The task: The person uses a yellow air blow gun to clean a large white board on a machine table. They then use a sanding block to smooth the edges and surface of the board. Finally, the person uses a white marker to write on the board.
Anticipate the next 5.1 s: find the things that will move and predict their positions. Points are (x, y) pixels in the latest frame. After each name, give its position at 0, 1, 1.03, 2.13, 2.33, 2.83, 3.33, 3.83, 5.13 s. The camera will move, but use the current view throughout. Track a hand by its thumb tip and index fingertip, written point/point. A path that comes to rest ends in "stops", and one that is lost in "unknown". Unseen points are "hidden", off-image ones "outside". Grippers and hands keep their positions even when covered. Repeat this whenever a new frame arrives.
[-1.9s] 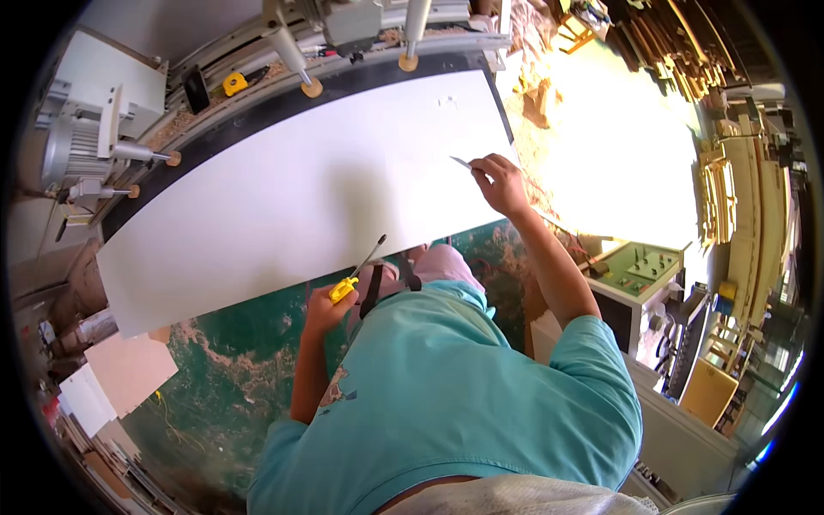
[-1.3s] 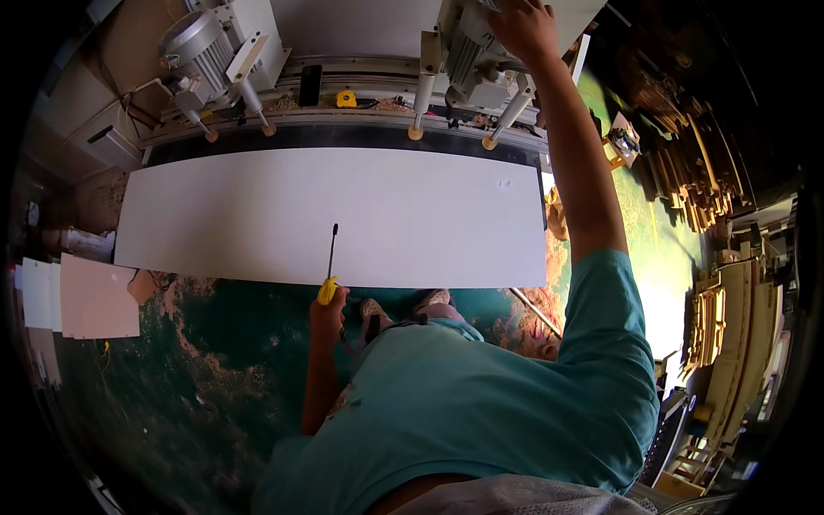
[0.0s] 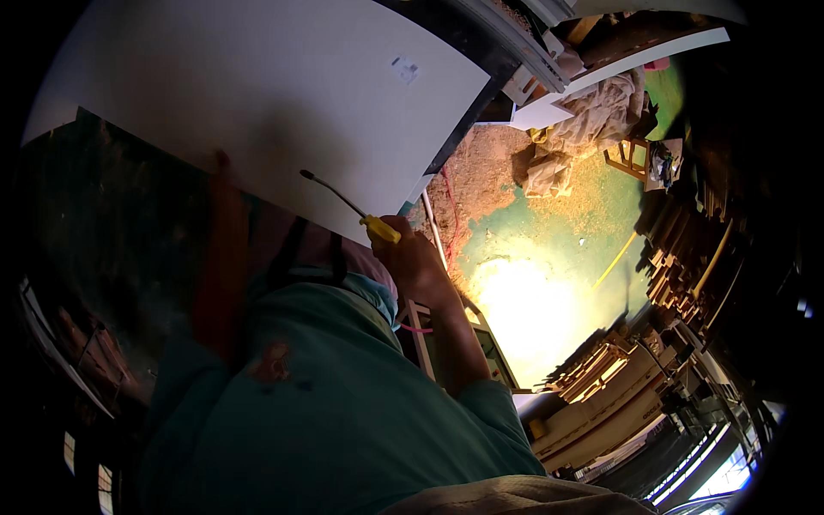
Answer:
large white board: (264, 97) (271, 55) (259, 54) (234, 69) (222, 61) (197, 63) (169, 107) (171, 104) (209, 43)
yellow air blow gun with pink hose: (381, 229) (367, 96) (342, 90) (429, 219) (290, 80) outside (124, 184) (115, 325) (284, 205)
left hand: (220, 149)/(230, 151) (211, 122)/(217, 130) (199, 119)/(206, 128) (109, 115)/(125, 101) (109, 113)/(123, 100) (102, 111)/(115, 110) (104, 122)/(113, 105) (99, 138)/(112, 124) (93, 91)/(105, 100)
right hand: (377, 243)/(388, 219) (360, 100)/(358, 94) (336, 94)/(338, 90) (411, 209)/(414, 207) (275, 76)/(292, 85) (280, 6)/outside (127, 172)/(122, 162) (120, 311)/(110, 312) (255, 183)/(283, 182)

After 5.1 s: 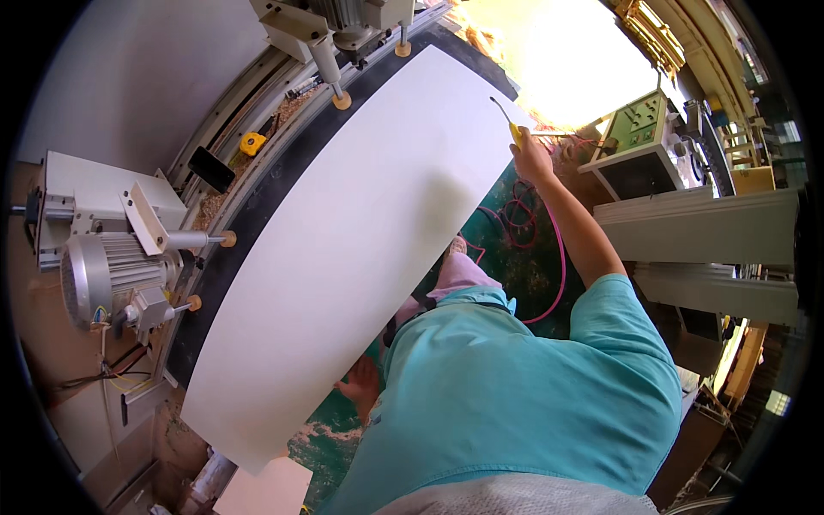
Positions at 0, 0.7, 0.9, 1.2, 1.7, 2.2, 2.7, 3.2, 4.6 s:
large white board: (348, 245) (350, 220) (347, 221) (329, 241) (360, 229) stops
yellow air blow gun with pink hose: (518, 135) (566, 157) (550, 183) (491, 254) (342, 375) (268, 424) (269, 464) (344, 488) (376, 292)
left hand: (330, 372)/(350, 358) (398, 246)/(379, 237) (401, 251)/(386, 239) (357, 342)/(343, 342) (464, 440)/(462, 438) (421, 449)/(420, 446) (367, 488)/(368, 484) (272, 468)/(275, 464) (401, 288)/(402, 281)
right hand: (500, 156)/(503, 138) (573, 157)/(571, 142) (560, 186)/(548, 169) (494, 236)/(472, 227) (356, 378)/(340, 368) (256, 420)/(244, 412) (273, 464)/(268, 460) (349, 490)/(332, 481) outside

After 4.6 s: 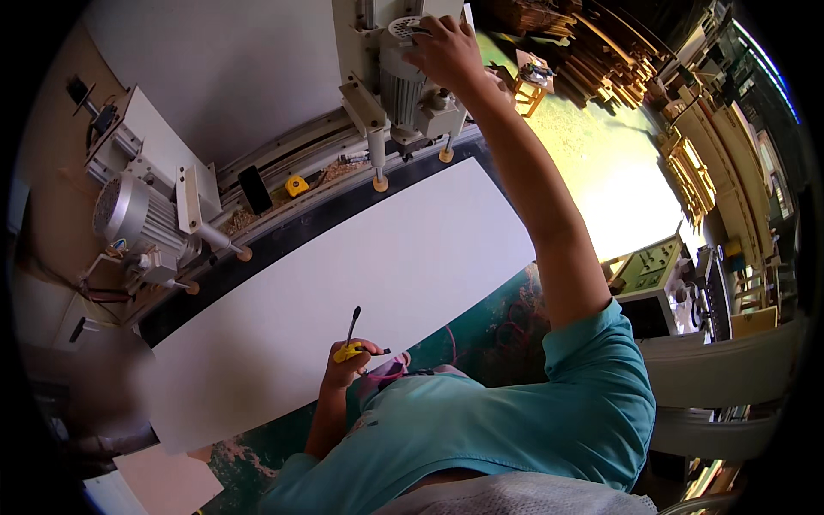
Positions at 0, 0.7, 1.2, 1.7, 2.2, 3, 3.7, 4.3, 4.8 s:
yellow air blow gun with pink hose: (348, 351) (476, 325) (500, 335) (488, 361) (459, 342) (388, 395) (276, 506) outside outside
small flat metal blade: (415, 31) (468, 149) (465, 166) (461, 184) (457, 203) (403, 185) (187, 306) (132, 362) (152, 409)
left hand: (369, 356)/(372, 351) (487, 317)/(487, 325) (510, 326)/(510, 333) (500, 355)/(496, 363) (475, 336)/(466, 347) (397, 388)/(400, 396) (275, 499)/(282, 501) (230, 513)/outside outside
right hand: (411, 55)/(416, 42) (473, 151)/(471, 149) (456, 157)/(455, 158) (552, 285)/(548, 285) (470, 206)/(464, 203) (403, 191)/(400, 183) (188, 316)/(190, 310) (131, 364)/(130, 358) (210, 483)/(211, 484)

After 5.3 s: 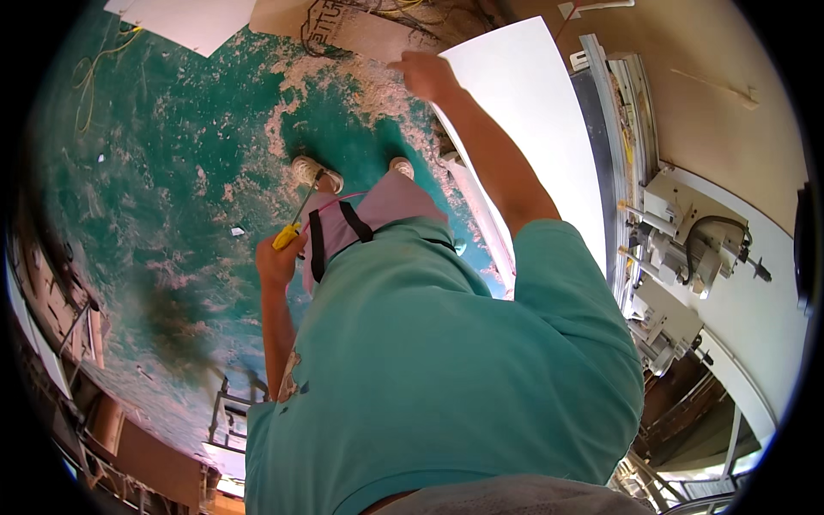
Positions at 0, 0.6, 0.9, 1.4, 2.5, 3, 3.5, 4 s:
yellow air blow gun with pink hose: (286, 237) (393, 327) (407, 335) (447, 376) (491, 410) (501, 409) (503, 404) (505, 395)
small flat metal blade: (393, 64) (470, 199) (494, 250) (514, 265) hidden hidden (527, 372) (589, 364)
left hand: (303, 236)/(300, 245) (406, 321)/(402, 324) (420, 333)/(414, 333) (456, 373)/(452, 374) (497, 408)/(494, 409) (507, 408)/(500, 408) (507, 407)/(500, 404) (510, 394)/(505, 394)
right hand: (414, 71)/(396, 67) (439, 101)/(422, 104) (515, 246)/(499, 247) (530, 269)/(516, 267) (556, 371)/(552, 369) (544, 370)/(541, 368) (533, 373)/(531, 370) (590, 365)/(591, 364)

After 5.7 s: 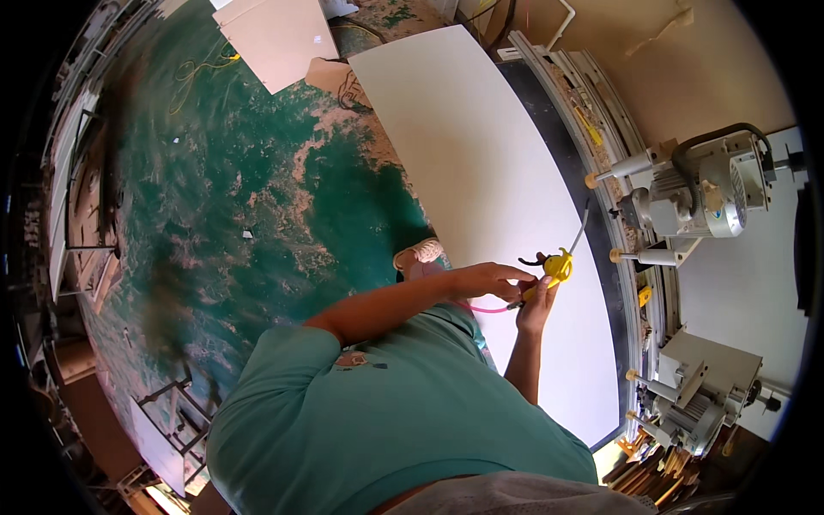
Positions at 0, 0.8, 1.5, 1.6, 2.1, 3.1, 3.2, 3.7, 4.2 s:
large white board: (515, 225) (515, 225) (484, 205) (500, 241) (524, 280) (562, 343) (567, 348) (572, 394) (576, 398)
yellow air blow gun with pink hose: (556, 268) (434, 160) (392, 207) (433, 306) (467, 411) (504, 446) (514, 463) (557, 479) (548, 470)
left hand: (516, 291)/(529, 271) (341, 68)/(338, 71) (409, 58)/(408, 50) (410, 55)/(402, 48) (445, 75)/(433, 68) (547, 331)/(560, 330) (541, 358)/(554, 359) (555, 350)/(566, 343) (569, 333)/(569, 316)
right hand: (540, 274)/(535, 261) (427, 160)/(435, 168) (393, 211)/(397, 221) (420, 308)/(418, 313) (472, 401)/(469, 401) (506, 441)/(499, 445) (515, 460)/(513, 464) (555, 478)/(558, 481) (544, 472)/(551, 472)

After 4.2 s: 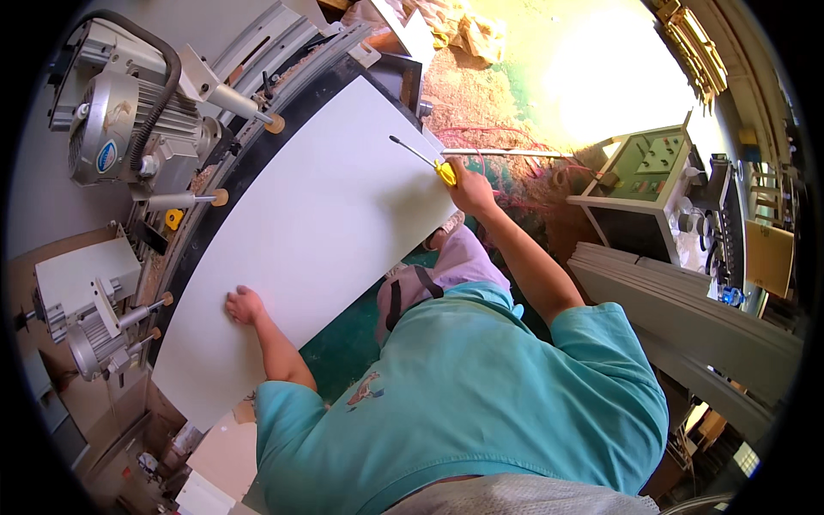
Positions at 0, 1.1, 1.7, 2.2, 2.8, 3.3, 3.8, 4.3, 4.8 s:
large white board: (290, 238) (310, 221) (388, 120) (379, 142) (283, 263) (272, 290) (262, 315) (226, 349) (204, 374)
yellow air blow gun with pink hose: (445, 173) (547, 130) (538, 173) (531, 182) (516, 179) (423, 241) (321, 277) (240, 321) (218, 383)
left hand: (241, 285)/(232, 290) (368, 134)/(340, 127) (340, 97)/(345, 119) (333, 93)/(341, 110) (365, 270)/(345, 272) (267, 351)/(274, 358) (293, 337)/(297, 341) (209, 393)/(207, 406) (187, 388)/(183, 390)
right hand: (448, 181)/(451, 162) (545, 136)/(540, 127) (534, 176)/(529, 167) (528, 186)/(524, 178) (519, 191)/(516, 183) (426, 255)/(425, 250) (327, 293)/(333, 287) (247, 332)/(251, 329) (221, 393)/(226, 387)

